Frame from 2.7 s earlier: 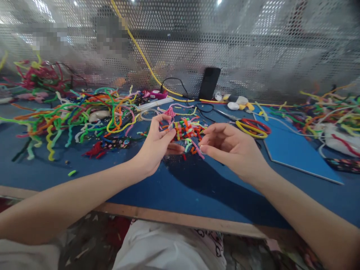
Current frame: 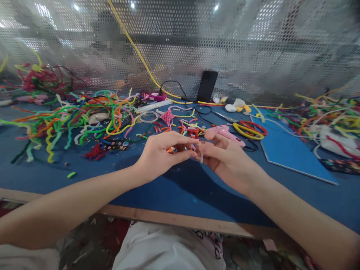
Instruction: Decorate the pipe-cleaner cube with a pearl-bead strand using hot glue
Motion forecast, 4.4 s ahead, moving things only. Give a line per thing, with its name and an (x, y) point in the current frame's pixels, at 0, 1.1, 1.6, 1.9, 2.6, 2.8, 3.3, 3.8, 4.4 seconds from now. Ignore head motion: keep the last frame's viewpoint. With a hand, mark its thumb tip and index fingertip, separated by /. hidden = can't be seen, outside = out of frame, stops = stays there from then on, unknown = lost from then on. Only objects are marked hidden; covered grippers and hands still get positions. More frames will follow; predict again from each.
white pearl-bead strand loop: (201, 157) (190, 163) (194, 172) (201, 166) (193, 161) (196, 165) (206, 172) (203, 166) (196, 159)
left hand: (195, 154)/(198, 144) (202, 155)/(194, 158) (207, 166)/(199, 158) (206, 162)/(198, 159) (189, 167)/(190, 173) (189, 172)/(195, 180) (190, 183)/(208, 183) (199, 172)/(202, 176) (194, 164)/(195, 167)
right hand: (198, 146)/(207, 139) (195, 152)/(192, 143) (198, 149)/(199, 155) (201, 147)/(201, 152) (196, 174)/(212, 171) (200, 182)/(208, 181) (202, 189)/(206, 192) (200, 185)/(202, 182) (197, 169)/(201, 172)

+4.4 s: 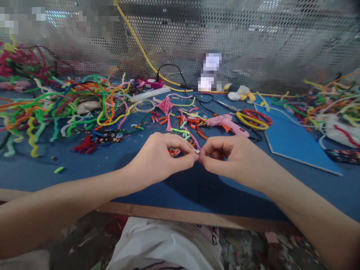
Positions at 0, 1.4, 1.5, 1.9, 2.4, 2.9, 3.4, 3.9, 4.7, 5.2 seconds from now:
white pearl-bead strand loop: (197, 151) (197, 159) (198, 160) (198, 160) (201, 155) (199, 154) (198, 148) (197, 151) (195, 157) (197, 160)
left hand: (196, 157)/(196, 161) (206, 151)/(192, 161) (207, 152)/(192, 162) (206, 155)/(199, 158) (203, 151)/(204, 152) (206, 151)/(201, 152) (199, 151)/(194, 157) (192, 149)/(194, 155) (200, 146)/(196, 149) (206, 150)/(197, 144)
right hand: (198, 162)/(202, 165) (203, 152)/(198, 158) (204, 153)/(199, 159) (205, 152)/(205, 153) (206, 148)/(207, 150) (204, 149)/(204, 152) (202, 147)/(200, 152) (200, 147)/(201, 154) (201, 149)/(202, 155) (202, 147)/(204, 152)

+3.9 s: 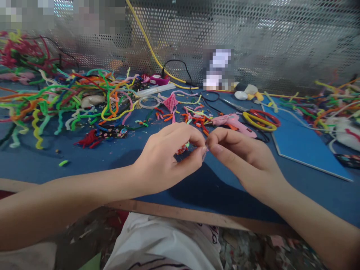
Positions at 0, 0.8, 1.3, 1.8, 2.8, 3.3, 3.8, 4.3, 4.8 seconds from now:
white pearl-bead strand loop: (205, 151) (204, 156) (207, 160) (203, 162) (203, 154) (201, 155) (195, 162) (199, 165) (198, 164)
left hand: (200, 148)/(202, 154) (210, 145)/(205, 148) (218, 150)/(207, 143) (218, 146)/(209, 152) (215, 142)/(209, 147) (215, 146)/(208, 149) (215, 158)/(204, 155) (216, 160)/(209, 158) (206, 152)/(205, 153)
right hand: (209, 146)/(210, 153) (211, 148)/(212, 155) (212, 146)/(215, 152) (213, 146)/(215, 150) (211, 142)/(212, 144) (209, 142)/(210, 143) (204, 150)/(203, 142) (208, 153)/(211, 154) (206, 147)/(209, 148)

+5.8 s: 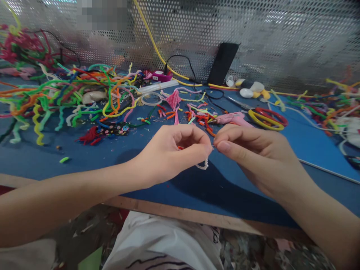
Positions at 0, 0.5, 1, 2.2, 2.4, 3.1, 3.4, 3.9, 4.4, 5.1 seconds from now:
white pearl-bead strand loop: (202, 164) (205, 162) (199, 158) (215, 148) (214, 148) (212, 137) (220, 135) (215, 144) (211, 142) (203, 152)
left hand: (213, 148)/(207, 153) (217, 153)/(209, 152) (213, 143)/(215, 141) (222, 159)/(220, 128) (221, 157)/(214, 135) (200, 145)/(211, 146) (200, 146)/(219, 135) (212, 149)/(214, 153) (210, 148)/(211, 150) (206, 150)/(207, 159)
right hand: (215, 144)/(216, 150) (219, 143)/(218, 149) (225, 136)/(223, 141) (224, 132)/(225, 124) (223, 135)/(226, 121) (226, 127)/(239, 128) (217, 138)/(230, 137) (212, 149)/(226, 141) (216, 140)/(240, 134) (217, 145)/(242, 137)

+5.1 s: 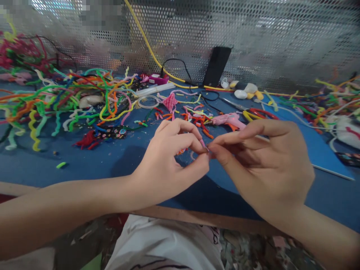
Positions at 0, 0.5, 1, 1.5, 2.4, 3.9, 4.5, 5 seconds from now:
white pearl-bead strand loop: (199, 154) (202, 160) (205, 166) (208, 163) (207, 163) (209, 190) (212, 176) (207, 182)
left hand: (202, 151)/(202, 160) (199, 159)/(200, 166) (201, 158)/(203, 161) (206, 165)/(216, 156) (214, 158)/(210, 146) (216, 187)/(207, 150) (213, 172)/(217, 158) (219, 170)/(223, 169)
right hand: (211, 146)/(234, 138) (205, 158)/(219, 145) (209, 156)/(225, 144) (214, 153)/(231, 144) (223, 148)/(216, 142) (209, 185)/(194, 163) (215, 170)/(224, 173) (203, 179)/(218, 181)

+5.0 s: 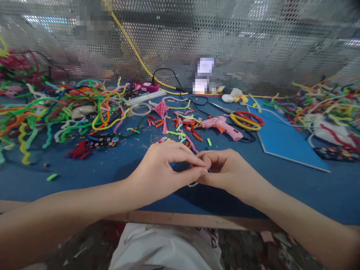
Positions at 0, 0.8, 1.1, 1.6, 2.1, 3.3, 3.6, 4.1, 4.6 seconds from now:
multicolored pipe-cleaner cube: (163, 143) (163, 143) (163, 143) (170, 147) (168, 147) (172, 149) (170, 147) (175, 153) (177, 155)
left hand: (204, 170)/(207, 169) (188, 153)/(188, 159) (179, 139)/(177, 143) (168, 147)/(176, 139) (169, 157)/(176, 142) (174, 153)/(180, 144) (172, 150)/(179, 140) (177, 157)/(187, 142) (179, 160)/(190, 145)
right hand: (189, 180)/(204, 181) (197, 154)/(198, 159) (203, 150)/(204, 153) (193, 151)/(191, 156) (190, 149)/(188, 154) (196, 158)/(191, 165) (197, 162)/(194, 170) (196, 155)/(188, 161) (196, 154)/(189, 158)

